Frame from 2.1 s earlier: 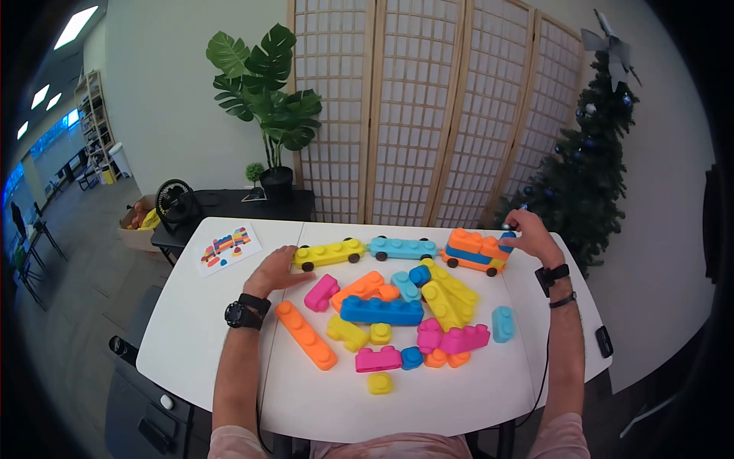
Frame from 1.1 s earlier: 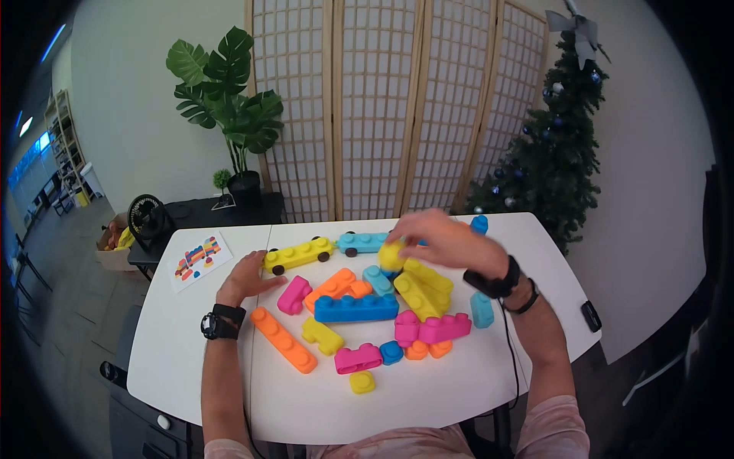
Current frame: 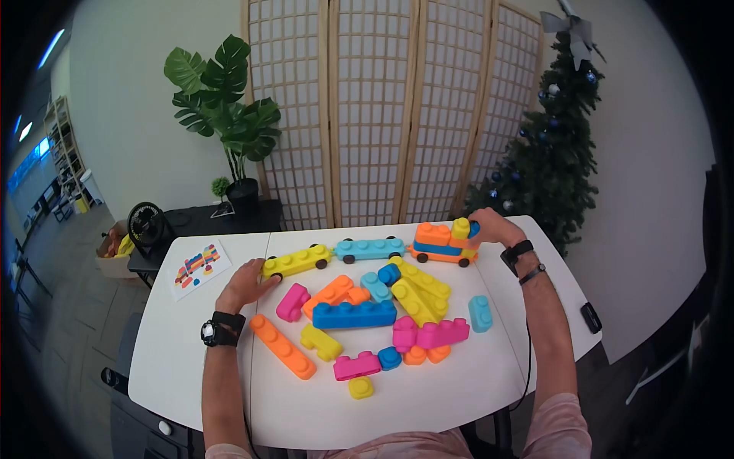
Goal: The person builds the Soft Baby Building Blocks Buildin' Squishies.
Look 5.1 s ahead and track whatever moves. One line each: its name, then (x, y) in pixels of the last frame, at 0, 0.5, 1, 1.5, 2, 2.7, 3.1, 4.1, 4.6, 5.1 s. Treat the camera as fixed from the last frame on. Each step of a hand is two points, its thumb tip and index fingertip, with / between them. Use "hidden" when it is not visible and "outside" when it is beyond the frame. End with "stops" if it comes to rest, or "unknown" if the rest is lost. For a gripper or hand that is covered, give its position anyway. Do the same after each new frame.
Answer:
yellow two-stud block: (321, 342) (321, 342) (321, 342) (321, 342) (321, 342) (372, 262) (405, 208) (433, 225) stops
right hand: (471, 245)/(470, 223) (463, 246)/(469, 223) (462, 248)/(467, 222) (457, 243)/(462, 220) (415, 254)/(412, 238) (323, 348)/(321, 338) (416, 208)/(411, 196) (446, 223)/(442, 215) (447, 224)/(442, 215) (421, 277)/(423, 261)

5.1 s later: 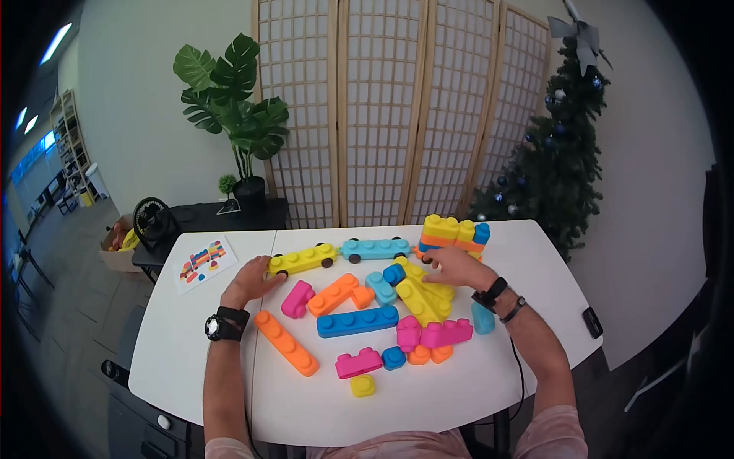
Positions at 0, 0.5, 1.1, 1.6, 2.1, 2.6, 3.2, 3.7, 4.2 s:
long yellow four-stud block: (424, 279) (441, 217) (455, 214) (456, 218) stops
small pink one-stud block: hidden hidden hidden hidden hidden hidden (429, 280) (417, 268) (492, 204)
right hand: (425, 277)/(427, 261) (456, 232)/(456, 212) (465, 211)/(460, 204) (470, 217)/(463, 209) (471, 221)/(466, 212) (419, 286)/(416, 275) (433, 282)/(431, 271) (419, 275)/(415, 256) (489, 212)/(486, 194)

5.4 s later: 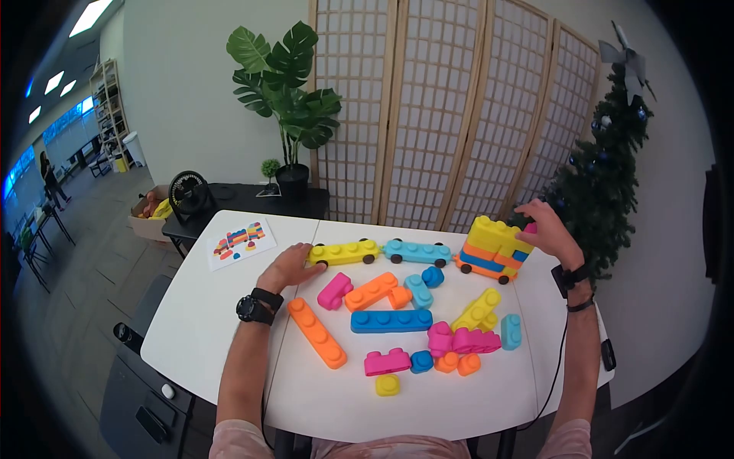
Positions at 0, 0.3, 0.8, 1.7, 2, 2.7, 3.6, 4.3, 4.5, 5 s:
light blue two-stud block: (417, 291) (417, 291) (416, 291) (508, 224) stops
long orange four-stud block: (318, 333) (318, 333) (318, 333) (318, 333) (318, 333) (318, 333) (316, 337) (433, 238) stops
left hand: (324, 265)/(310, 248) (325, 265)/(310, 249) (324, 265)/(310, 247) (324, 265)/(310, 247) (324, 265)/(310, 247) (323, 268)/(310, 245) (307, 339)/(325, 322) (425, 244)/(428, 226) stops
right hand: (521, 235)/(520, 212) (463, 265)/(458, 245) (424, 291)/(426, 283) (524, 223)/(517, 215) (523, 225)/(517, 218) (505, 241)/(501, 224) (551, 277)/(546, 284) (545, 295)/(542, 297) stops

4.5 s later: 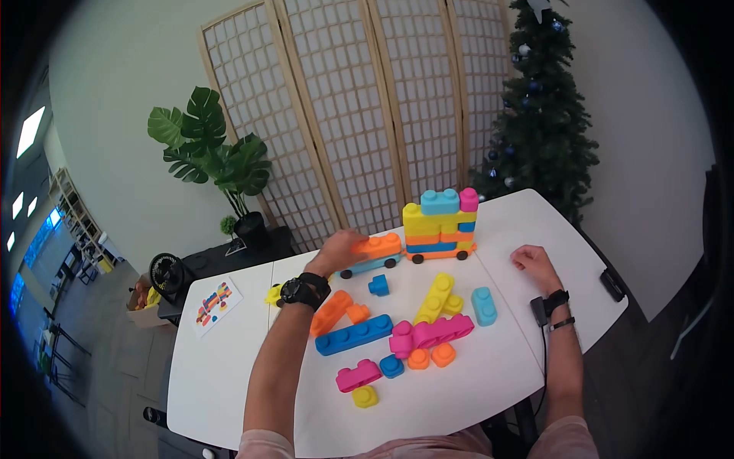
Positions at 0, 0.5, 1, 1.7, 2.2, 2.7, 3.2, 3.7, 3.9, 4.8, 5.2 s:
long orange four-stud block: (372, 248) (369, 248) (364, 250) (359, 259) stops
yellow three-stud block: (435, 298) (435, 298) (435, 298) (435, 298) (435, 298) (435, 298) (416, 261) (368, 237) (371, 238) (366, 244) (366, 244)
left hand: (367, 255)/(365, 237) (364, 255)/(362, 238) (361, 258)/(360, 241) (364, 261)/(359, 233) (364, 304)/(362, 291) (421, 312)/(412, 296) (412, 281)/(405, 254) (362, 244)/(364, 228) (364, 245)/(367, 229) (365, 247)/(364, 225) (376, 293)/(376, 265)

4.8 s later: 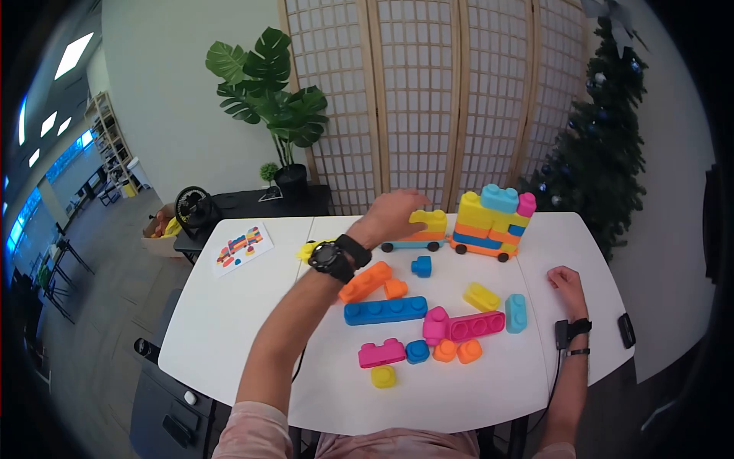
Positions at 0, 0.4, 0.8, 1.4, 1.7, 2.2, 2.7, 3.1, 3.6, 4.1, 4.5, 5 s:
small blue one-stud block: (422, 266) (422, 266) (420, 247) (382, 217) (385, 218) (385, 222) (388, 223) stops
pink two-stud block: (382, 353) (382, 353) (382, 353) (382, 353) (382, 353) (382, 353) (382, 353) (382, 353) (382, 353) (387, 358) (424, 210) (435, 208)
left hand: (422, 224)/(425, 202) (421, 274)/(427, 245) (418, 258)/(423, 235) (381, 225)/(386, 209) (383, 228)/(387, 212) (381, 231)/(387, 213) (397, 239)/(408, 196) (395, 303)/(399, 285) (439, 339)/(447, 315) (391, 365)/(384, 345) (430, 224)/(425, 200) (439, 217)/(434, 196)

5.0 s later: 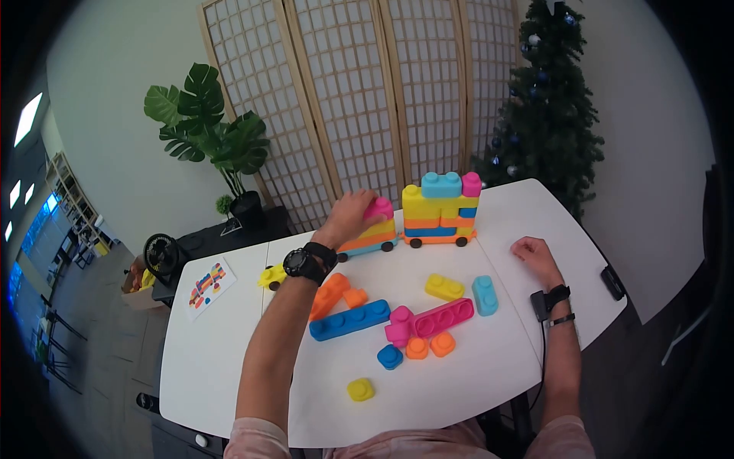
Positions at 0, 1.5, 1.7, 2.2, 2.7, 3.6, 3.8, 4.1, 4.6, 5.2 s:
pink two-stud block: hidden (292, 302) (282, 300) (305, 227) (336, 220) stops
long blue four-stud block: (350, 320) (350, 320) (350, 320) (350, 320) (350, 320) (350, 320) (350, 320) (355, 318) (351, 216) (361, 202)
left hand: (383, 217)/(374, 198) (302, 320)/(295, 293) (292, 316)/(284, 289) (307, 234)/(312, 211) (334, 226)/(343, 207) (348, 233)/(345, 198) (362, 277)/(357, 246) (356, 333)/(348, 305) (337, 232)/(339, 207) (351, 213)/(351, 192)

